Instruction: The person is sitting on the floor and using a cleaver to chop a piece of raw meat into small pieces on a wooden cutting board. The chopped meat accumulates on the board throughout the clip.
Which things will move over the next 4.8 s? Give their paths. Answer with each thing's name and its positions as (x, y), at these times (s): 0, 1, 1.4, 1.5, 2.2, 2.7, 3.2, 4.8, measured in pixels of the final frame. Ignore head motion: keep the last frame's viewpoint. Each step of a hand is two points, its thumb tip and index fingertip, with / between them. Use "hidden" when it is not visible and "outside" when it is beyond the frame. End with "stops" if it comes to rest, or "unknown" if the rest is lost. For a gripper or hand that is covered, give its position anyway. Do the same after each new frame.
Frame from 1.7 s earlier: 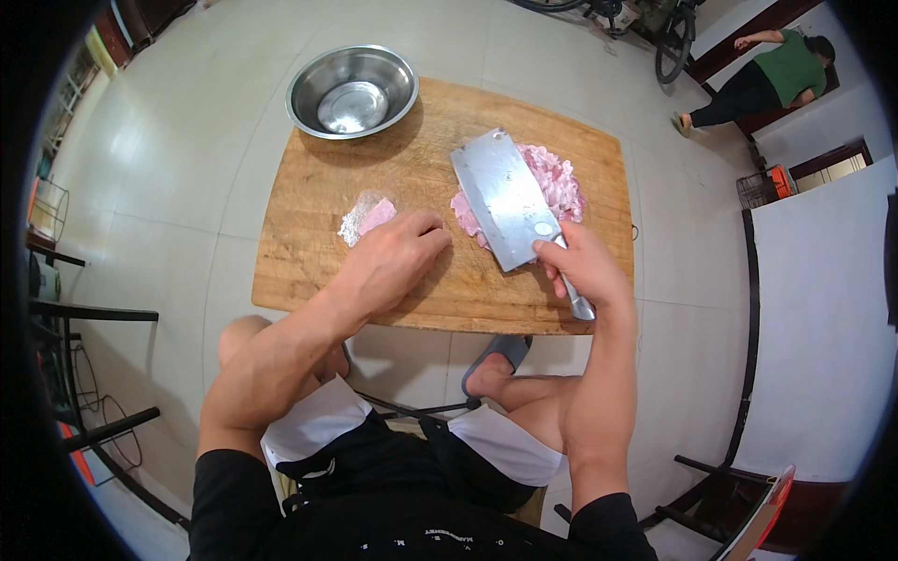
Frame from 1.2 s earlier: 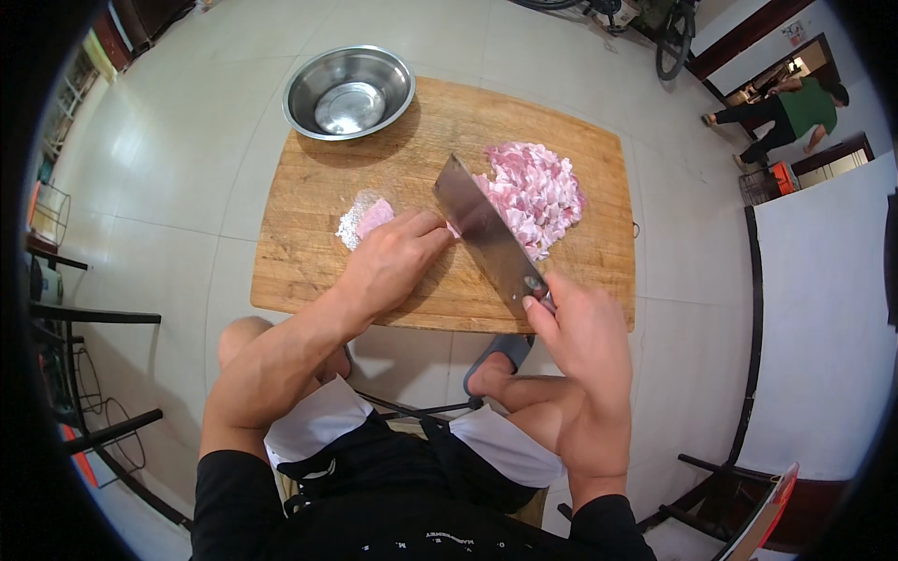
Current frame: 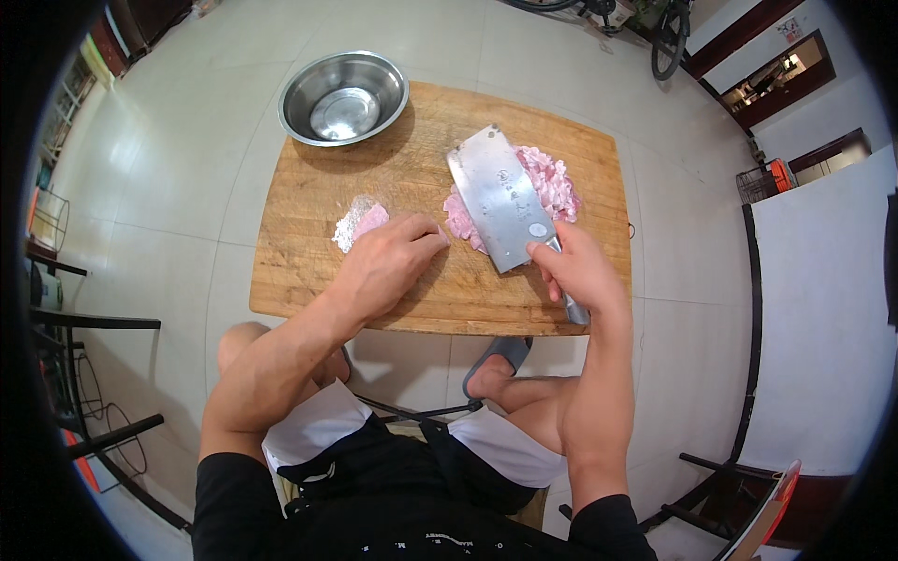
steel cleaver: (502, 201) (439, 213) (485, 199) (502, 202) (479, 252) (449, 193) (512, 215) (495, 226)
right hand: (527, 248)/(533, 255) (481, 274)/(497, 276) (511, 244)/(514, 250) (526, 246)/(529, 252) (522, 316)/(541, 317) (485, 251)/(497, 251) (540, 274)/(552, 278) (528, 292)/(547, 298)

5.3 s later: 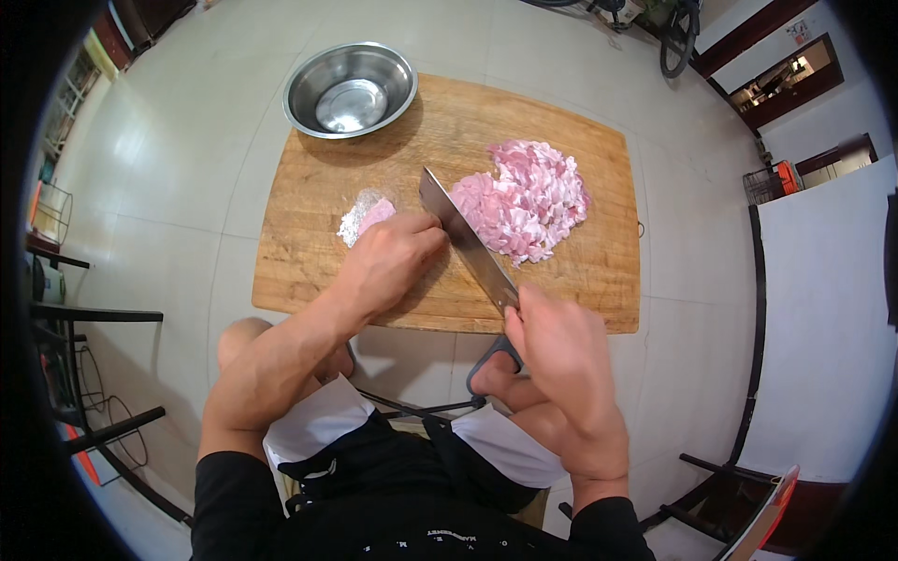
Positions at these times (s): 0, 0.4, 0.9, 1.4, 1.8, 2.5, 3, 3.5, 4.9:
steel cleaver: (469, 244) (447, 187) (496, 213) (476, 252) (464, 237) (481, 192) (493, 207) (474, 244) (481, 241)
right hand: (513, 317)/(527, 322) (486, 246)/(495, 246) (530, 273)/(544, 281) (518, 315)/(537, 321) (509, 312)/(524, 318) (503, 239)/(505, 246) (522, 271)/(540, 276) (517, 307)/(534, 313) (520, 303)/(537, 306)

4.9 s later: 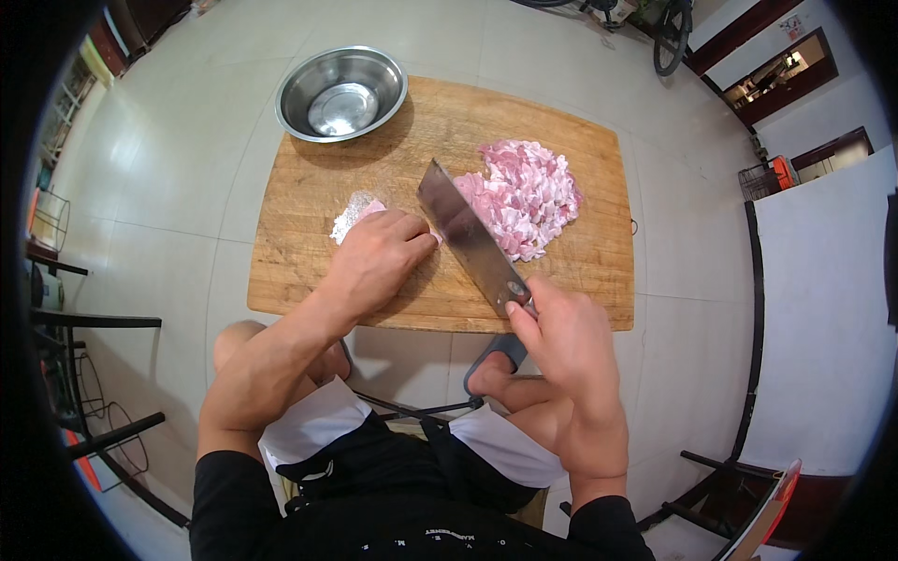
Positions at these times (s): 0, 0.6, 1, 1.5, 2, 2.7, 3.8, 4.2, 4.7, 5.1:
steel cleaver: (474, 241) (448, 230) (479, 206) (529, 201) (465, 230) (488, 223) (471, 252) (404, 207) (408, 199) (461, 219)
raw pork chunk: (370, 209) (370, 209) (370, 209) (370, 209) (382, 228) (417, 236) (435, 249) (432, 257) (428, 264) (397, 253)
small raw pork piece: (435, 237) (441, 225) (445, 216) (451, 206) hidden hidden hidden hidden hidden hidden
left hand: (419, 257)/(427, 245) (422, 259)/(427, 249) (445, 249)/(446, 242) (436, 235)/(445, 225) (395, 236)/(382, 204) (430, 253)/(420, 213) (424, 268)/(425, 256) (421, 273)/(428, 261) (414, 273)/(418, 264) (388, 252)/(391, 244)
right hand: (514, 303)/(532, 306) (491, 297)/(506, 299) (505, 255)/(508, 258) (552, 257)/(556, 260) (506, 288)/(520, 288) (524, 272)/(528, 273) (524, 308)/(543, 311) (471, 264)/(482, 265) (463, 257)/(476, 254) (510, 275)/(526, 276)

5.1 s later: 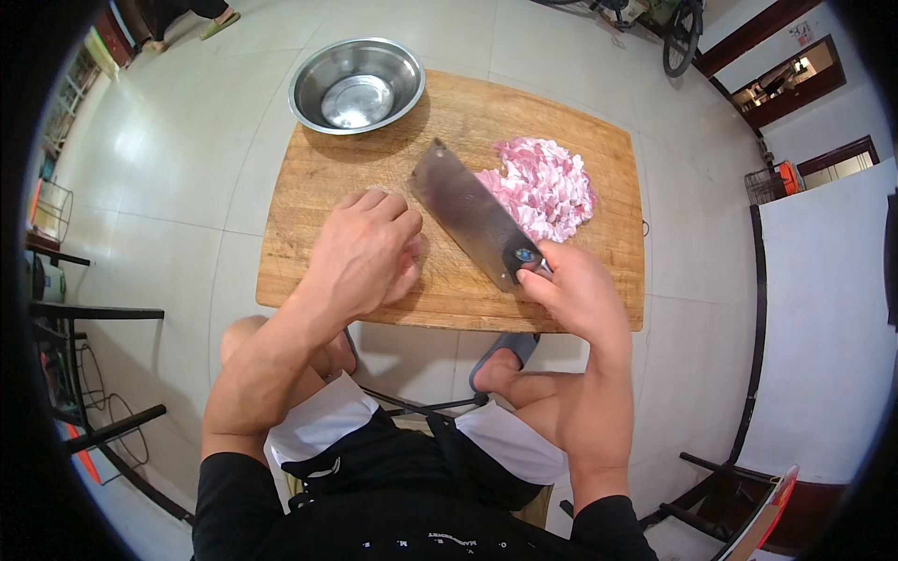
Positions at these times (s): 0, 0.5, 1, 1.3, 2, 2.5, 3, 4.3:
steel cleaver: (476, 216) (513, 199) (494, 217) (485, 245) (446, 209) (516, 205) (488, 247) (514, 197)
raw pork chunk: (413, 250) (462, 235) (456, 234) (461, 239) (456, 243) stops
left hand: (401, 248)/(405, 240) (445, 241)/(453, 221) (449, 243)/(441, 231) (442, 258)/(453, 242) stops
right hand: (524, 273)/(539, 275) (548, 267)/(563, 275) (536, 280)/(553, 283) (535, 305)/(552, 311) (501, 273)/(512, 276) (548, 250)/(552, 257) (533, 307)/(551, 314) (544, 262)/(554, 264)

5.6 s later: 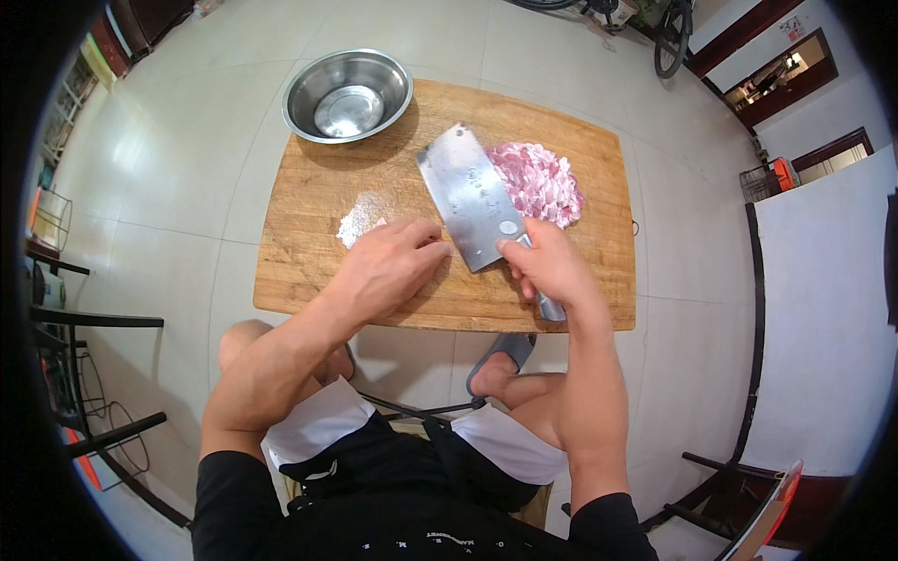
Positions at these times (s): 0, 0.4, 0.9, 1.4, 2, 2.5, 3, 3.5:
steel cleaver: (470, 199) (484, 221) (467, 251) (463, 202) (473, 228) (473, 246) (463, 195) (515, 222)
raw pork chunk: hidden (445, 252) (447, 250) (444, 246) (445, 233) (448, 237) (450, 242) (443, 239)
right hand: (498, 246)/(503, 251) (522, 282)/(538, 282) (515, 310)/(527, 315) (495, 249)/(504, 253) (515, 289)/(532, 290) (518, 309)/(531, 313) (493, 243)/(504, 251) (546, 285)/(559, 289)

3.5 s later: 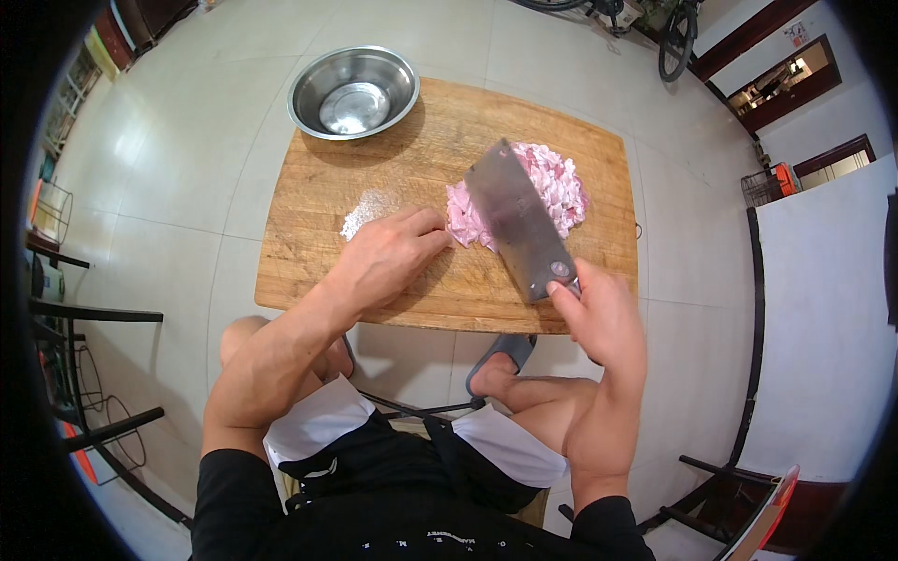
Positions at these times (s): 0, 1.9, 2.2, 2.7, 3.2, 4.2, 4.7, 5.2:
steel cleaver: (521, 223) (477, 251) (467, 241) (486, 206) (475, 249) (493, 218) (487, 247) (461, 244)
left hand: (431, 253)/(445, 241) (428, 254)/(436, 243) (432, 253)/(437, 247) (433, 256)/(439, 248) (429, 257)/(434, 249) (427, 258)/(434, 249) (425, 258)/(427, 249) (422, 260)/(427, 251)
right hand: (550, 286)/(563, 291) (513, 313)/(531, 315) (505, 317)/(522, 319) (497, 259)/(497, 264) (511, 315)/(530, 320) (523, 263)/(527, 270) (527, 315)/(546, 319) (503, 312)/(519, 318)

